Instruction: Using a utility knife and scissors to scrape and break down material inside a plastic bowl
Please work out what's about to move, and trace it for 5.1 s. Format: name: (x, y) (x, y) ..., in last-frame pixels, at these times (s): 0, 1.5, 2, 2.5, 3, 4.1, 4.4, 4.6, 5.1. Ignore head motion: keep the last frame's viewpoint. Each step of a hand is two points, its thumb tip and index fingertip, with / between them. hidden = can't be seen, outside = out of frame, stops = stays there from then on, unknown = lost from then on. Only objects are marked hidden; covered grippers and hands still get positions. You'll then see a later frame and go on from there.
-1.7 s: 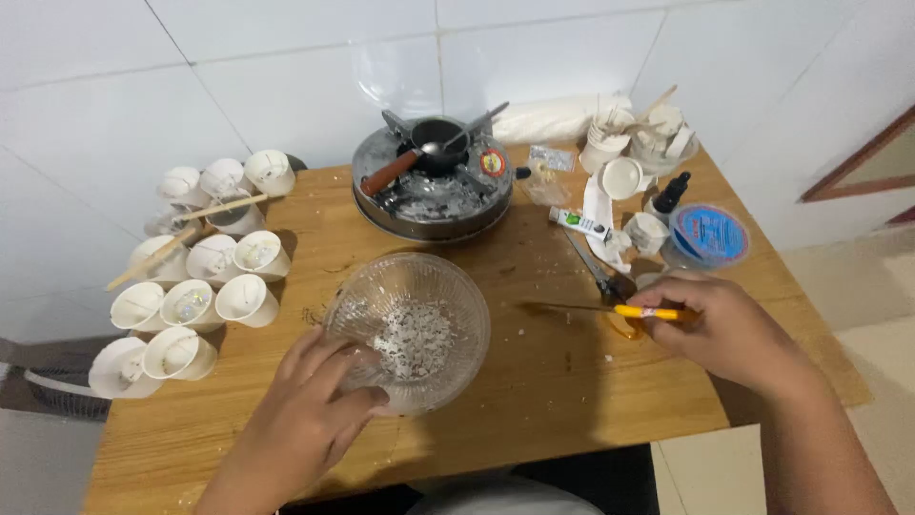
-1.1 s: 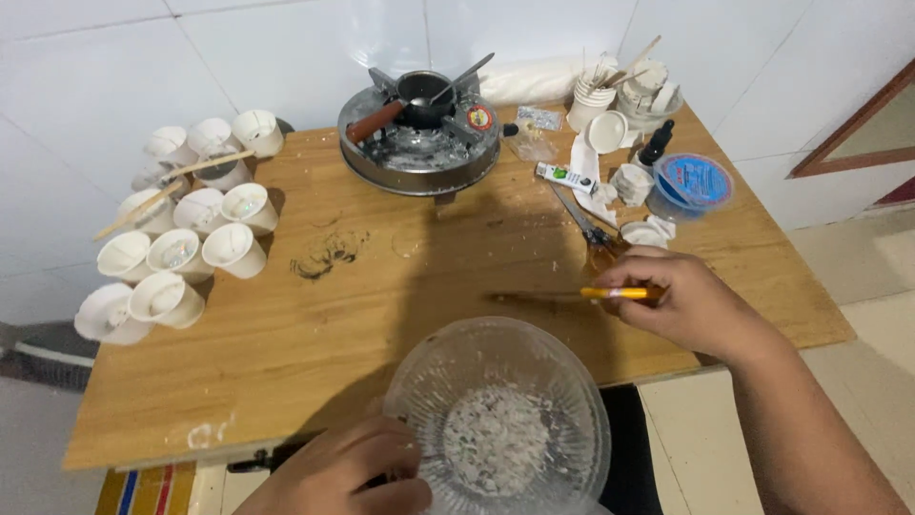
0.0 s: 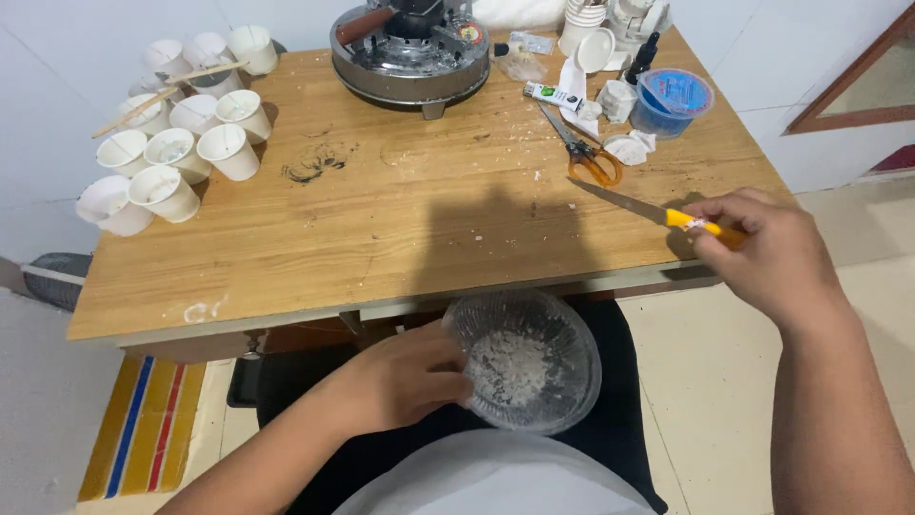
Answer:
clear plastic bowl: (520, 362) (491, 358) (498, 361) (479, 361) (454, 357) (459, 235) (433, 178) (430, 170) (455, 171)
yellow-handled knife: (666, 216) (591, 285) (597, 304) (578, 313) (544, 309) (626, 191) (543, 178) (530, 168) (530, 168)
left hand: (467, 389)/(461, 398) (442, 392)/(433, 395) (445, 389)/(435, 395) (430, 392)/(415, 396) (402, 402)/(380, 405) (425, 298)/(410, 295) (403, 248)/(398, 215) (405, 177)/(379, 138) (409, 135)/(410, 111)
right hand: (695, 233)/(686, 214) (628, 297)/(597, 280) (627, 315)/(604, 298) (609, 317)/(593, 310) (580, 305)/(565, 305) (658, 220)/(654, 208) (555, 223)/(549, 209) (582, 159)/(582, 147) (573, 174)/(584, 154)

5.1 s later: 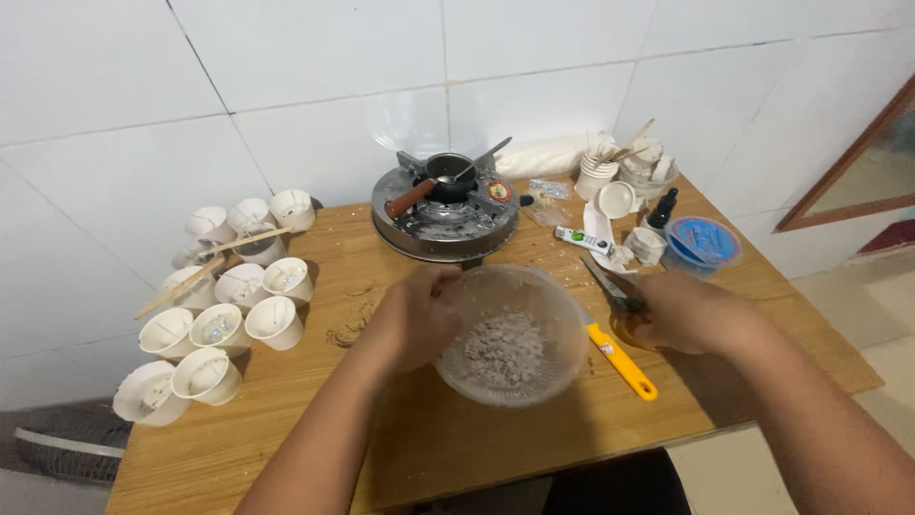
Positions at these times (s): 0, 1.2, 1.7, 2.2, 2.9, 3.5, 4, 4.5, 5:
clear plastic bowl: (509, 336) (456, 272) (424, 238) (432, 245) (429, 242) (421, 240) (427, 242) (462, 278) (469, 278)
orange-handled scissors: (618, 298) (549, 222) (507, 292) (511, 297) (510, 305) (522, 290) (522, 297) (535, 280) (528, 285)
left hand: (464, 305)/(459, 276) (410, 287)/(402, 241) (402, 267)/(368, 231) (407, 275)/(377, 235) (402, 272)/(383, 238) (390, 274)/(367, 235) (397, 269)/(374, 232) (410, 266)/(427, 248) (414, 263)/(417, 247)
right hand: (630, 336)/(633, 311) (543, 247)/(537, 211) (525, 309)/(499, 261) (536, 306)/(503, 285) (535, 320)/(501, 289) (547, 305)/(518, 280) (545, 311)/(536, 299) (565, 289)/(532, 270) (540, 291)/(523, 281)

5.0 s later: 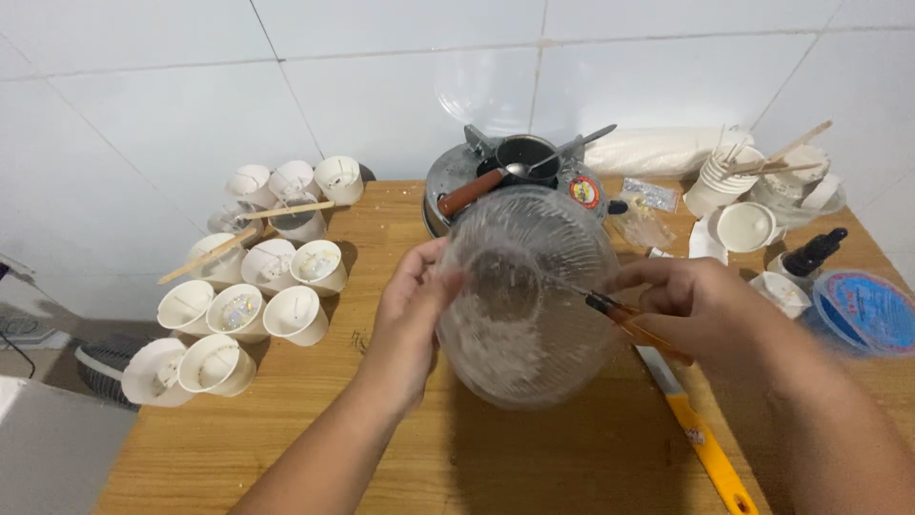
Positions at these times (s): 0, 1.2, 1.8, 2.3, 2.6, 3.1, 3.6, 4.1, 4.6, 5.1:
clear plastic bowl: (526, 298) (520, 273) (520, 274) (517, 316) (520, 323) stops
orange-handled scissors: (600, 303) (557, 331) (557, 321) (559, 327) (550, 333) (548, 340) (550, 332) (559, 339) (548, 339) (554, 324)
left hand: (458, 270)/(466, 245) (415, 287)/(450, 220) (401, 271)/(453, 228) (427, 262)/(492, 269) (426, 260)/(496, 262) (430, 262)/(496, 260) (430, 261)/(497, 260) (422, 258)/(493, 262) (430, 262)/(497, 265) (432, 265)/(498, 270)
right hand: (616, 320)/(594, 300) (584, 364)/(561, 330) (588, 357)/(552, 297) (591, 367)/(551, 304) (584, 369)/(546, 313) (584, 374)/(538, 332) (581, 367)/(536, 335) (591, 376)/(545, 345) (578, 376)/(535, 341) (586, 367)/(545, 326)

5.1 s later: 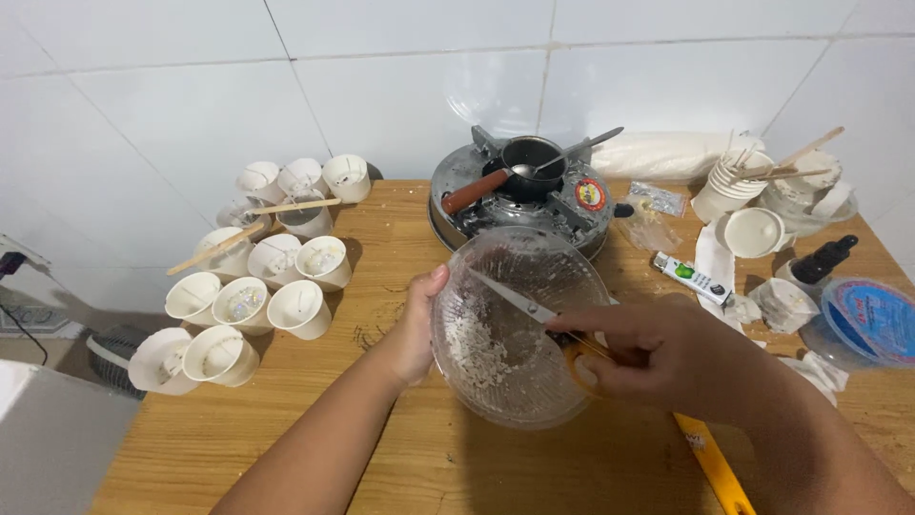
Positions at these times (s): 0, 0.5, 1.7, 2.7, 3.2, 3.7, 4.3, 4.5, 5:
right hand: (589, 369)/(548, 327) (586, 374)/(541, 341) (582, 362)/(542, 322) (594, 355)/(551, 310) (597, 361)/(545, 323) (595, 361)/(554, 315) (598, 350)/(552, 308) (595, 361)/(545, 325) (597, 355)/(556, 314)

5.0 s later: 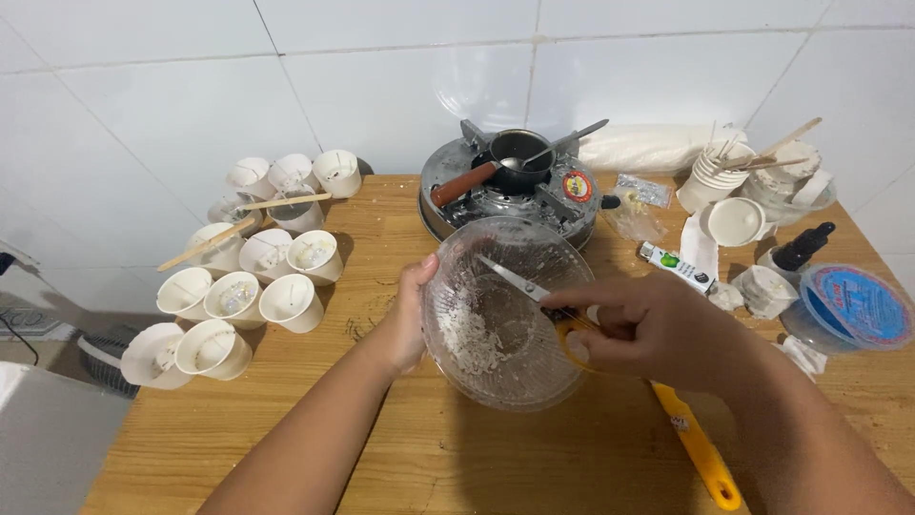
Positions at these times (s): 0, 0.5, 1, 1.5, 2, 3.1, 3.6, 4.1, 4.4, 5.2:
orange-handled scissors: (553, 305) (551, 308) (558, 311) (534, 325) (544, 318) (528, 326) (534, 327) (533, 334) (543, 335) (533, 333)
right hand: (584, 343)/(543, 304) (585, 345)/(538, 307) (589, 347)/(553, 315) (563, 364)/(514, 324) (576, 358)/(526, 320) (557, 359)/(512, 315) (569, 366)/(517, 325) (563, 363)/(514, 333) (579, 368)/(521, 343) (564, 367)/(514, 334)

